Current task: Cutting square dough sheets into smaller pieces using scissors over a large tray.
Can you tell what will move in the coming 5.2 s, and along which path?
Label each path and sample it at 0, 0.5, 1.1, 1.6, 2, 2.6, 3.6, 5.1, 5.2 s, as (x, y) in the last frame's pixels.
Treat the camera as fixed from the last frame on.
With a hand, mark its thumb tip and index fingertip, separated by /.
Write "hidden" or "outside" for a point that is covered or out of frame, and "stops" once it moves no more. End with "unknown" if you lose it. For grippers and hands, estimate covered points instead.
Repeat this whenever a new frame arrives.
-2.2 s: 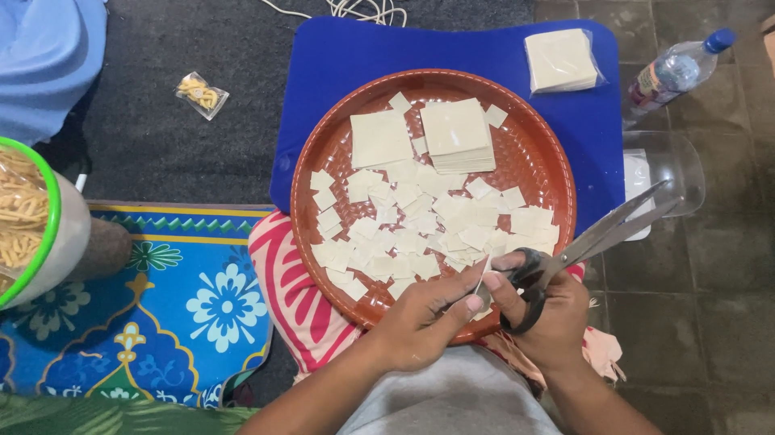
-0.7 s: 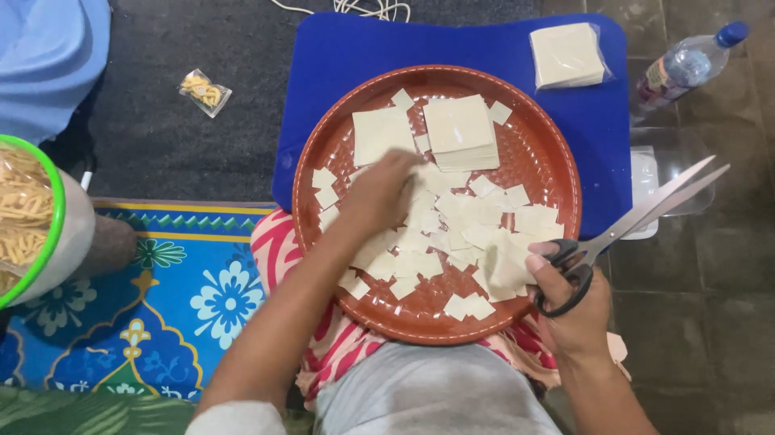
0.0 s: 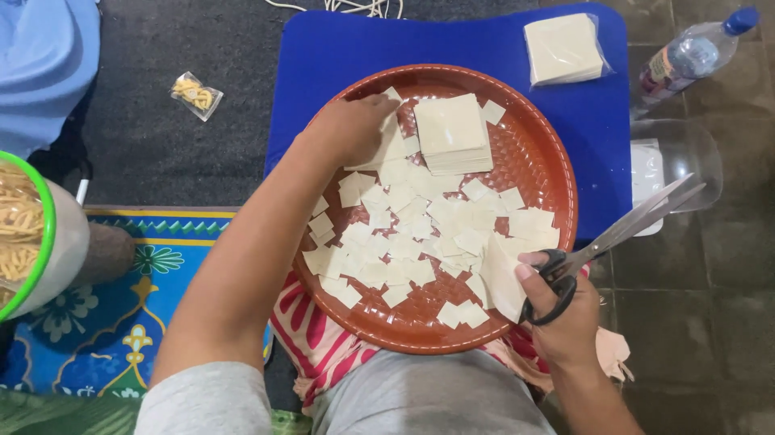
black-handled scissors: (579, 259) (582, 258) (584, 258) (586, 258) (588, 257) (585, 258) (587, 259) (569, 248) (555, 238)
square dough sheet: (503, 278) (505, 277) (507, 277) (508, 275) (512, 275) (510, 274) (510, 277) (495, 274) (488, 286)
thin stack of dough sheets: (383, 143) (381, 144) (381, 151) (384, 148) (384, 148) (386, 149) (373, 111) (354, 133) (354, 133)
left hand: (377, 135)/(399, 107) (372, 154)/(372, 111) (372, 166)/(365, 122) (375, 165)/(363, 127) (376, 165)/(362, 128) (377, 161)/(364, 125) (360, 105)/(357, 86) (441, 221)/(448, 183) (451, 258)/(460, 203)
right hand: (526, 274)/(526, 262) (527, 273)/(528, 261) (530, 273)/(533, 259) (532, 272)/(535, 259) (533, 269)/(532, 258) (530, 270)/(530, 259) (530, 271)/(533, 260) (503, 267)/(513, 255) (488, 274)/(499, 256)

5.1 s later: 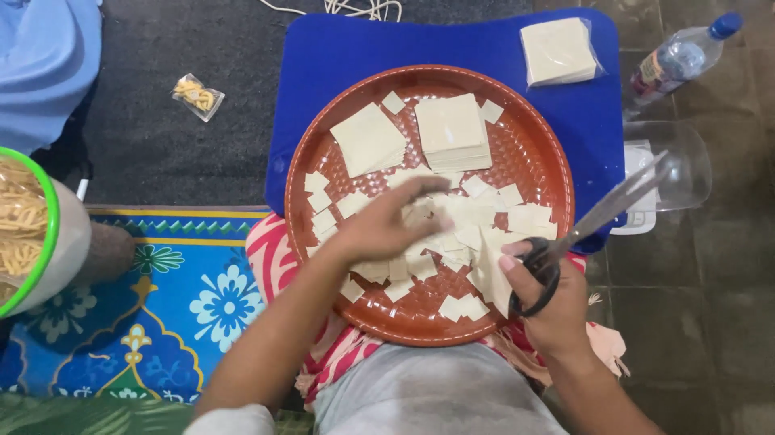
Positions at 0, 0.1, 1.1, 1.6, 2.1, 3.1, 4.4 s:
black-handled scissors: (562, 245) (548, 234) (457, 303) (457, 300) (453, 304) (465, 290) (470, 290)
square dough sheet: (492, 271) (485, 281) (377, 202) (368, 213) (392, 199) (428, 212) (429, 219)
left hand: (440, 219)/(447, 184) (451, 252)/(459, 202) (353, 223)/(400, 191) (359, 236)/(377, 194) (380, 247)/(378, 203) (410, 253)/(415, 216) (399, 227)/(421, 199)
right hand: (500, 263)/(509, 253) (485, 269)/(496, 253) (442, 362)/(439, 335) (445, 361)/(444, 336) (445, 363)/(443, 341) (445, 344)/(448, 326) (445, 347)/(449, 321)

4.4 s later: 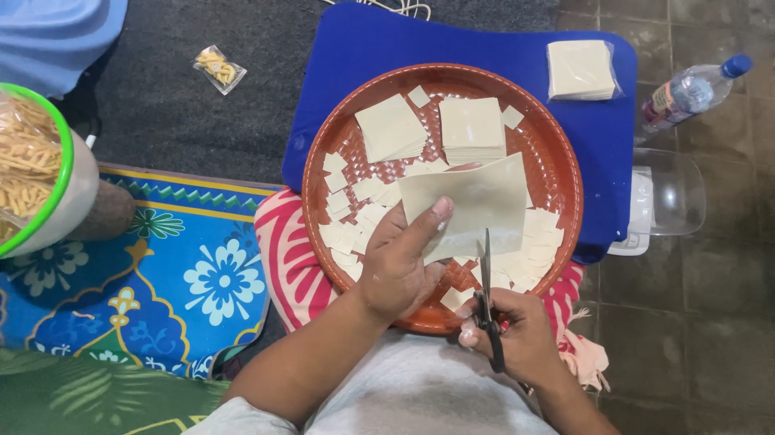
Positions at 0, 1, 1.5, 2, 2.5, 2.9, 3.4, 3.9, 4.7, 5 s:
black-handled scissors: (487, 288) (488, 287) (491, 287) (499, 283) (498, 280) (504, 277) (500, 275) (474, 235) (470, 291) (469, 291)
square dough sheet: (467, 208) (472, 208) (474, 212) (488, 220) (488, 219) (493, 230) (489, 226) (454, 195) (433, 168) (444, 173)
left hand: (438, 213)/(461, 189) (450, 213)/(478, 169) (453, 218)/(481, 174) (465, 231)/(494, 188) (464, 230)/(493, 188) (469, 239)/(501, 202) (464, 236)/(490, 218) (447, 196)/(451, 185) (382, 149)/(435, 126) (393, 151)/(453, 129)
right hand: (459, 340)/(462, 317) (458, 335)/(467, 321) (461, 338)/(469, 320) (465, 332)/(473, 313) (463, 330)/(473, 318) (467, 329)/(475, 315) (465, 322)/(477, 321) (454, 272)/(472, 298) (453, 340)/(459, 347) (451, 338)/(461, 346)

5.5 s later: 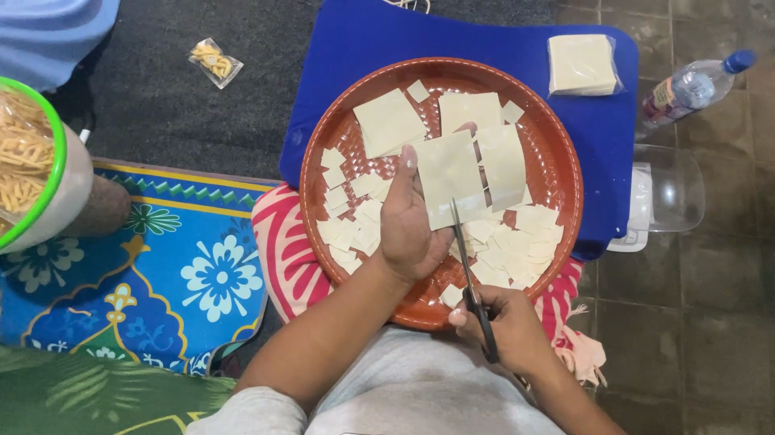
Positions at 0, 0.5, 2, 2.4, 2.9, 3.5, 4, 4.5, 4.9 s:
black-handled scissors: (467, 273) (469, 271) (470, 270) (464, 256) (460, 253) (461, 253) (463, 249) stops
square dough sheet: (458, 176) (459, 175) (464, 186) (455, 185) (452, 184) (459, 196) (460, 198) (465, 203) (466, 205)
left hand: (408, 149)/(474, 128) (406, 152)/(473, 130) (418, 157)/(462, 120) (410, 160)/(450, 125) (412, 162)/(444, 129) (418, 173)/(447, 139) (417, 176)/(443, 139) (424, 180)/(449, 142) (425, 181)/(451, 145)
right hand: (452, 319)/(458, 322) (452, 319)/(459, 320) (452, 319)/(461, 323) (450, 300)/(461, 311) (445, 295)/(460, 312) (442, 296)/(461, 312) (444, 294)/(462, 308) (448, 290)/(465, 303) (448, 289)/(466, 302)

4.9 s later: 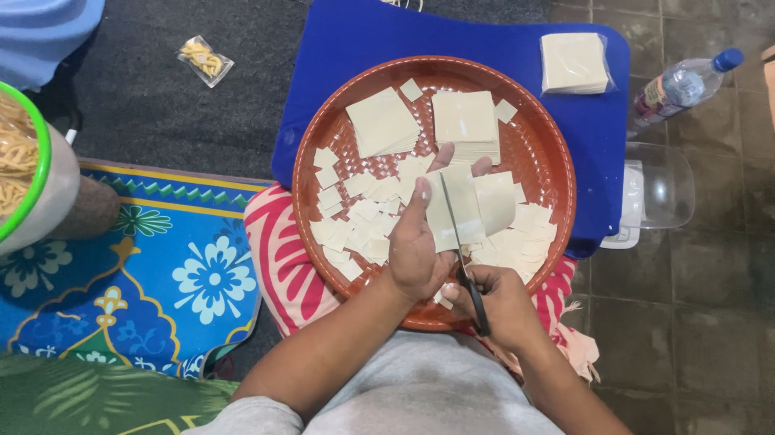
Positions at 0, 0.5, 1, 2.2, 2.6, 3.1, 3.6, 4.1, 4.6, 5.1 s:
black-handled scissors: (459, 247) (456, 245) (538, 212) (547, 226) (513, 266) (497, 274) (502, 268) (500, 266) (500, 258) (482, 265)
square dough sheet: (459, 207) (453, 205) (443, 217) (474, 233) (476, 192) (489, 187) (499, 198) (500, 199) (475, 187) (459, 164)
left hand: (418, 184)/(444, 147) (397, 178)/(437, 154) (395, 178)/(450, 168) (472, 240)/(474, 224) (465, 195)/(471, 186) (481, 192)/(485, 173) (489, 202)/(493, 179) (499, 202)/(501, 181) (483, 188)/(488, 167) (467, 166)/(457, 148)
right hand: (441, 291)/(460, 303) (441, 271)/(450, 298) (486, 242)/(498, 237) (486, 241)/(499, 251) (483, 319)/(483, 288) (476, 325)/(479, 308) (480, 314)/(480, 307) (476, 313)/(477, 303) (475, 298)/(481, 301) (461, 309)/(463, 300)

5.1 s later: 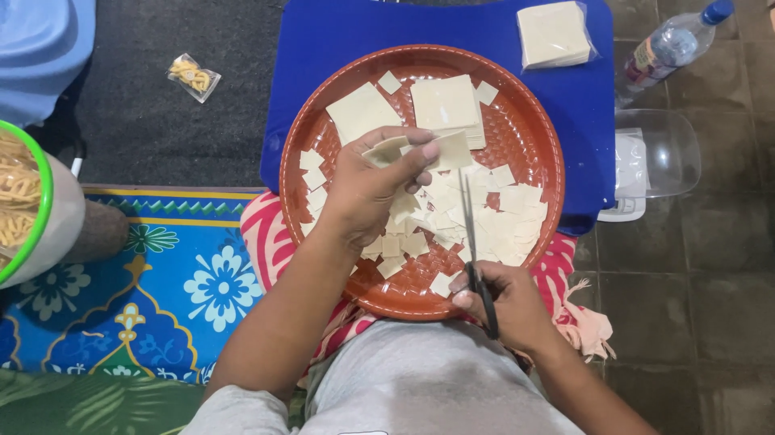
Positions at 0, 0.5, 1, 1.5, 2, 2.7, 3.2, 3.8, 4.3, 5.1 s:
black-handled scissors: (472, 251) (463, 241) (465, 239) (466, 236) (496, 220) (521, 183) (495, 183) (496, 217) (470, 247) (475, 239)
square dough sheet: (430, 151) (422, 160) (414, 165) (406, 165) (407, 169) (419, 221) (427, 203) (417, 170) (438, 175) (428, 179)
left hand: (435, 152)/(428, 135) (437, 167)/(432, 145) (448, 173)/(436, 158) (448, 175)/(439, 158) (450, 172)/(442, 159) (423, 183)/(427, 166) (412, 193)/(422, 166) (412, 172)/(409, 177) (435, 176)/(432, 187) (428, 176)/(432, 194)
right hand: (452, 297)/(456, 288) (440, 293)/(445, 284) (441, 288)/(449, 282) (441, 283)/(452, 280) (454, 251)/(462, 253) (474, 206)/(483, 213) (455, 221)/(469, 215) (459, 250)/(467, 243) (439, 294)/(452, 282) (447, 285)/(459, 283)

